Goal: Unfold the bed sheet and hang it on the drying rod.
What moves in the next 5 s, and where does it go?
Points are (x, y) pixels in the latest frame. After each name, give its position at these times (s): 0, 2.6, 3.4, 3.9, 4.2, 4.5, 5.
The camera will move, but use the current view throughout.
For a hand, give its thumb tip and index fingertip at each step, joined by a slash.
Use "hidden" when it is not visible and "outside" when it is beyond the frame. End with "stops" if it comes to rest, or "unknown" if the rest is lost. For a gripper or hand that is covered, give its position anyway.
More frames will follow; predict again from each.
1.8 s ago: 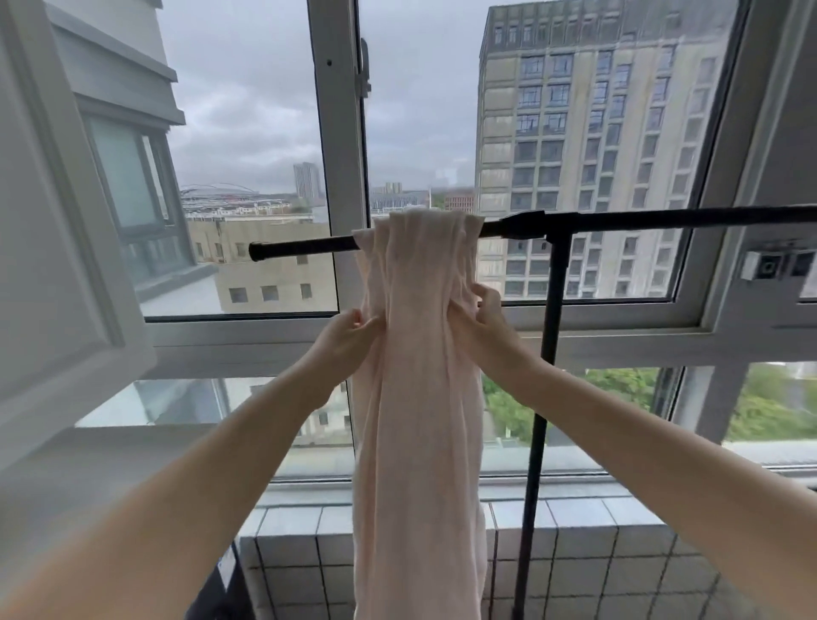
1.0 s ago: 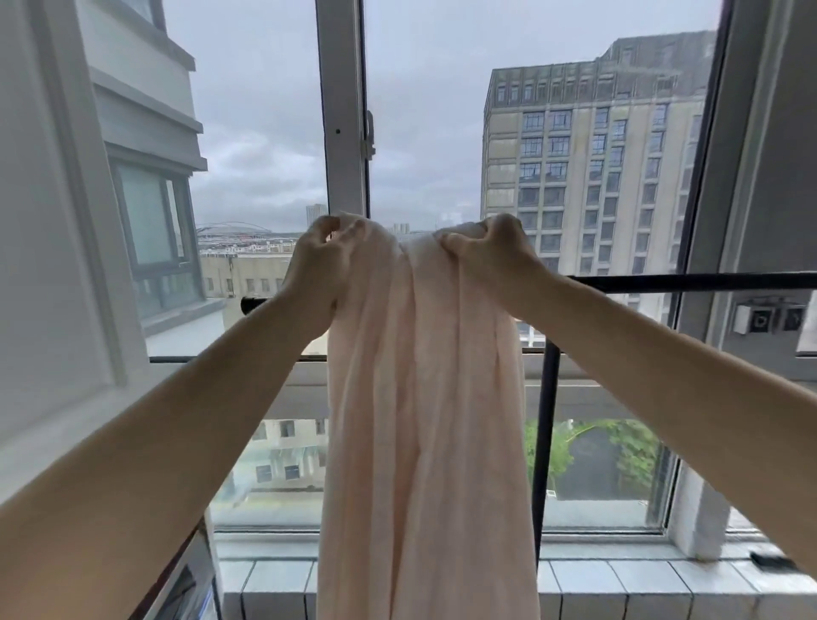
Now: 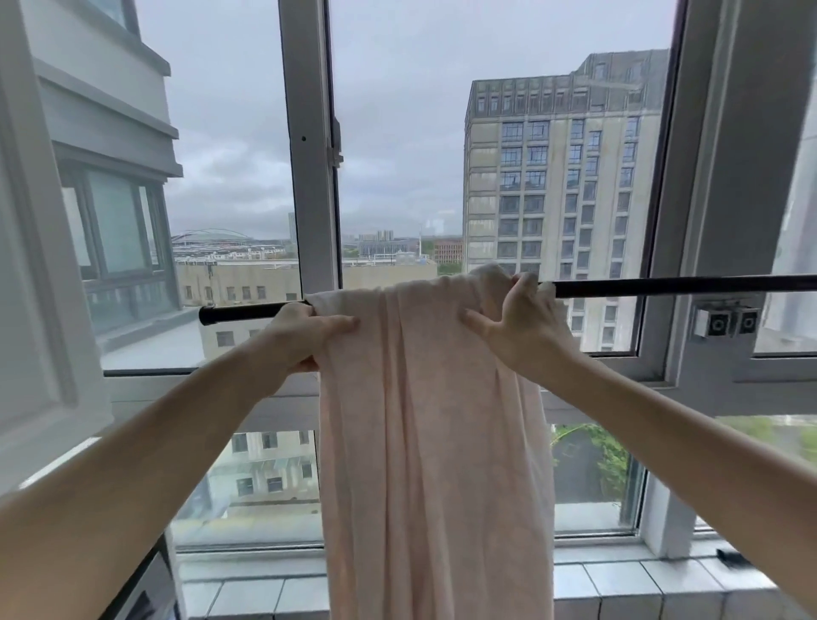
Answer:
pink bed sheet with navy trim: (434, 447) (402, 416) (412, 438) (417, 398) (446, 422) (416, 427) (413, 396)
right hand: (461, 313)/(514, 287) (411, 241)/(405, 264) (395, 315)/(403, 316) (443, 218)/(433, 228) (482, 286)/(492, 286) (363, 324)/(398, 311) (429, 212)/(411, 228)

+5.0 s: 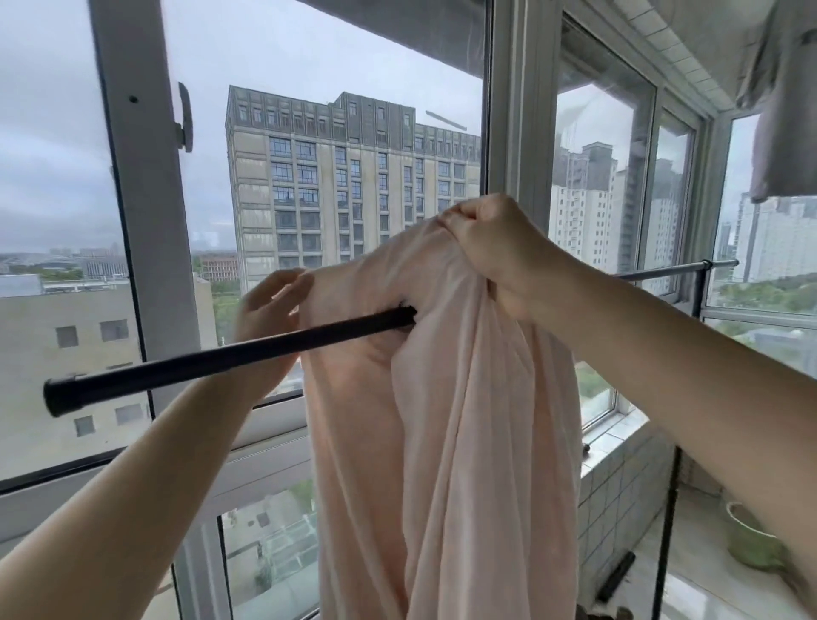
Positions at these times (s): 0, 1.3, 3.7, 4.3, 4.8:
pink bed sheet with navy trim: (444, 428) (424, 404) (482, 433) (466, 359) (472, 352)
left hand: (313, 279)/(315, 283) (351, 252)/(345, 241) (399, 310)/(394, 320) (403, 179)/(402, 206) (432, 219)/(413, 192)
right hand: (439, 218)/(423, 235) (475, 254)/(505, 239) (435, 321)/(445, 343) (468, 205)/(472, 189) (494, 192)/(520, 210)

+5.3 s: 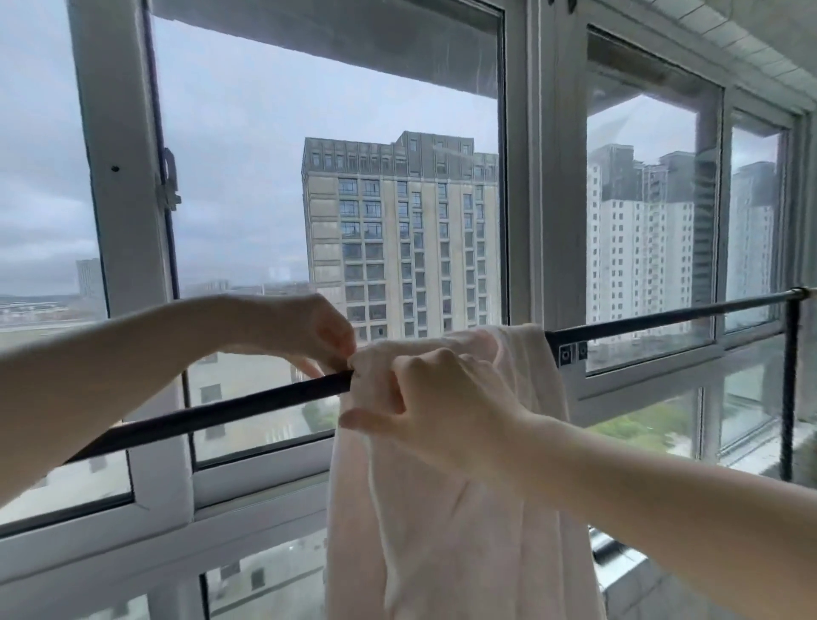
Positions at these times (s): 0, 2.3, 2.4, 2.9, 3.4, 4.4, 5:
pink bed sheet with navy trim: (457, 499) (429, 517) (431, 526) (468, 542) (490, 510) (487, 482) (477, 484)
left hand: (352, 361)/(349, 361) (273, 380)/(280, 359) (275, 361)/(257, 345) (438, 347)/(423, 335) (527, 358)/(537, 376) (428, 317)/(441, 327) (367, 289)/(383, 291)
right hand: (340, 404)/(396, 415) (516, 333)/(541, 360) (515, 334)/(539, 363) (515, 330)/(535, 354) (566, 361)/(564, 362) (537, 327)/(540, 364) (514, 339)/(507, 338)

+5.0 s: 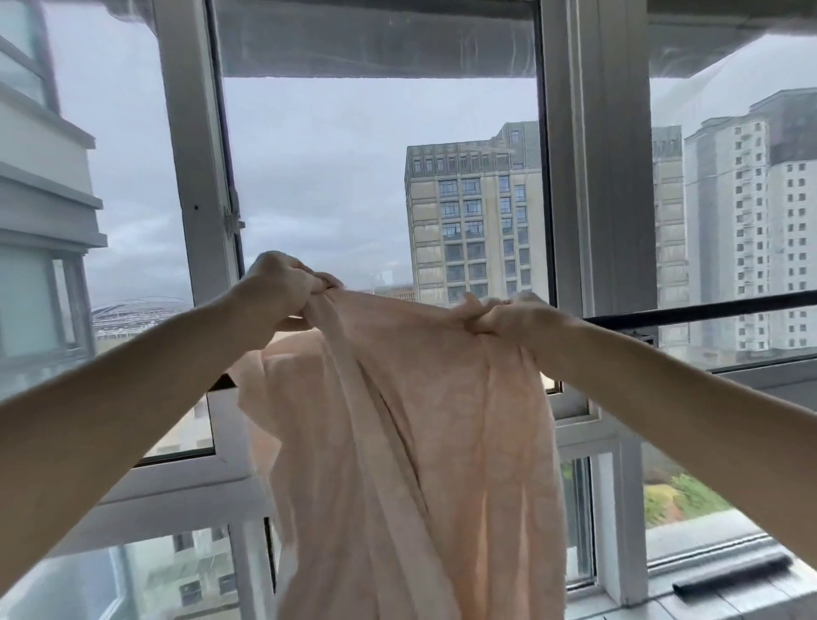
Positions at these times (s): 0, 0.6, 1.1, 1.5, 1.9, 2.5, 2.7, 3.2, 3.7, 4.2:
pink bed sheet with navy trim: (411, 460) (394, 489) (366, 480) (379, 486) (391, 491) (343, 496) (335, 503) (334, 489) (314, 478) (276, 490)
left hand: (324, 289)/(330, 290) (325, 330)/(312, 335) (254, 319)/(259, 340) (269, 326)/(273, 343) (282, 350)/(267, 358) (196, 340)/(206, 347) (176, 373)/(166, 366) (85, 354)/(88, 384) (173, 403)/(161, 418) (104, 370)/(81, 390)
right hand: (462, 331)/(462, 331) (396, 336)/(416, 308) (445, 337)/(473, 319) (486, 360)/(470, 363) (507, 325)/(490, 330) (393, 326)/(403, 332) (263, 323)/(261, 330) (174, 393)/(164, 393) (188, 369)/(174, 361) (248, 345)/(252, 342)

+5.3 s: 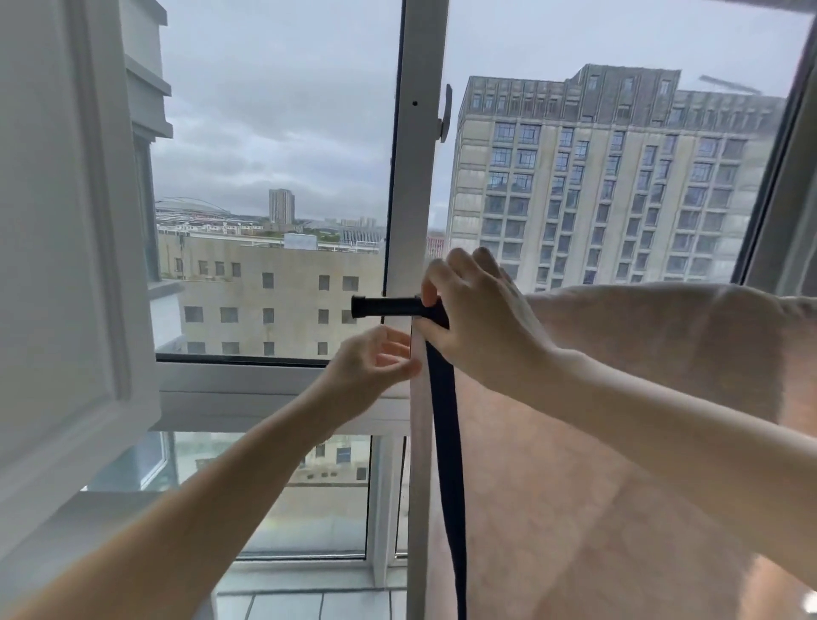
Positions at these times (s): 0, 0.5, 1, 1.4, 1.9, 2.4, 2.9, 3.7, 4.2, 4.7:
pink bed sheet with navy trim: (606, 467) (581, 490) (555, 485) (543, 493) (550, 513) (537, 514) (540, 520) (541, 518) (536, 523) (547, 518)
left hand: (427, 363)/(418, 349) (414, 390)/(412, 388) (399, 453)/(405, 455) (420, 479)/(415, 480) (422, 508)/(434, 526) (419, 528)/(400, 562) (412, 575)/(419, 595) (397, 595)/outside (398, 602)/outside (397, 547)/(398, 544)
right hand: (413, 321)/(429, 298) (442, 406)/(476, 357) (461, 489)/(482, 480) (488, 547)/(488, 541) (475, 571)/(467, 563) outside outside outside outside outside

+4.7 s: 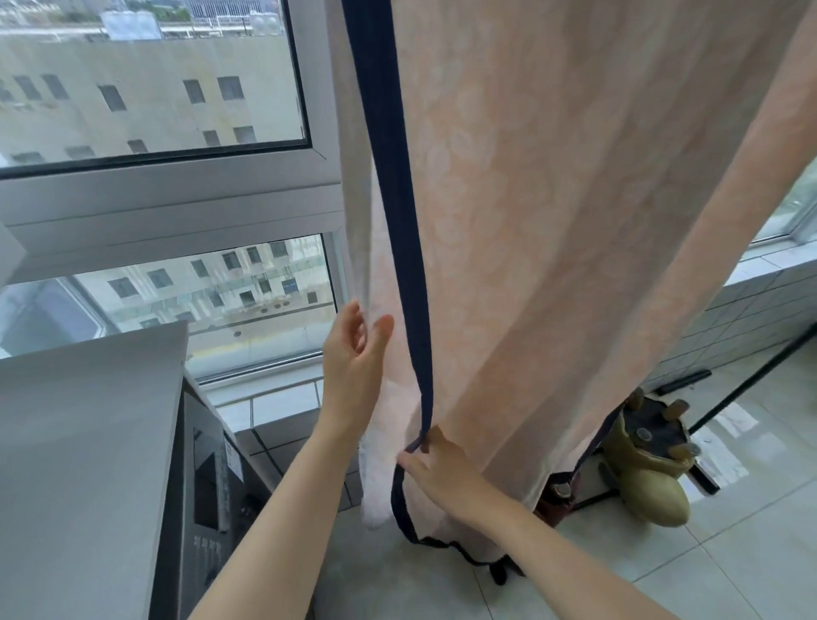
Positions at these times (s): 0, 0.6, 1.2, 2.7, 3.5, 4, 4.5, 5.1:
pink bed sheet with navy trim: (543, 249) (575, 236) (591, 231) (605, 229) (615, 174) (641, 124) (627, 130) (642, 146)
left hand: (389, 315)/(388, 313) (519, 339)/(463, 307) (549, 315)/(543, 358) (542, 228)/(542, 221) outside outside outside outside
right hand: (397, 449)/(410, 453) (641, 336)/(667, 316) (613, 303)/(636, 272) (671, 218)/(698, 179) outside outside outside outside

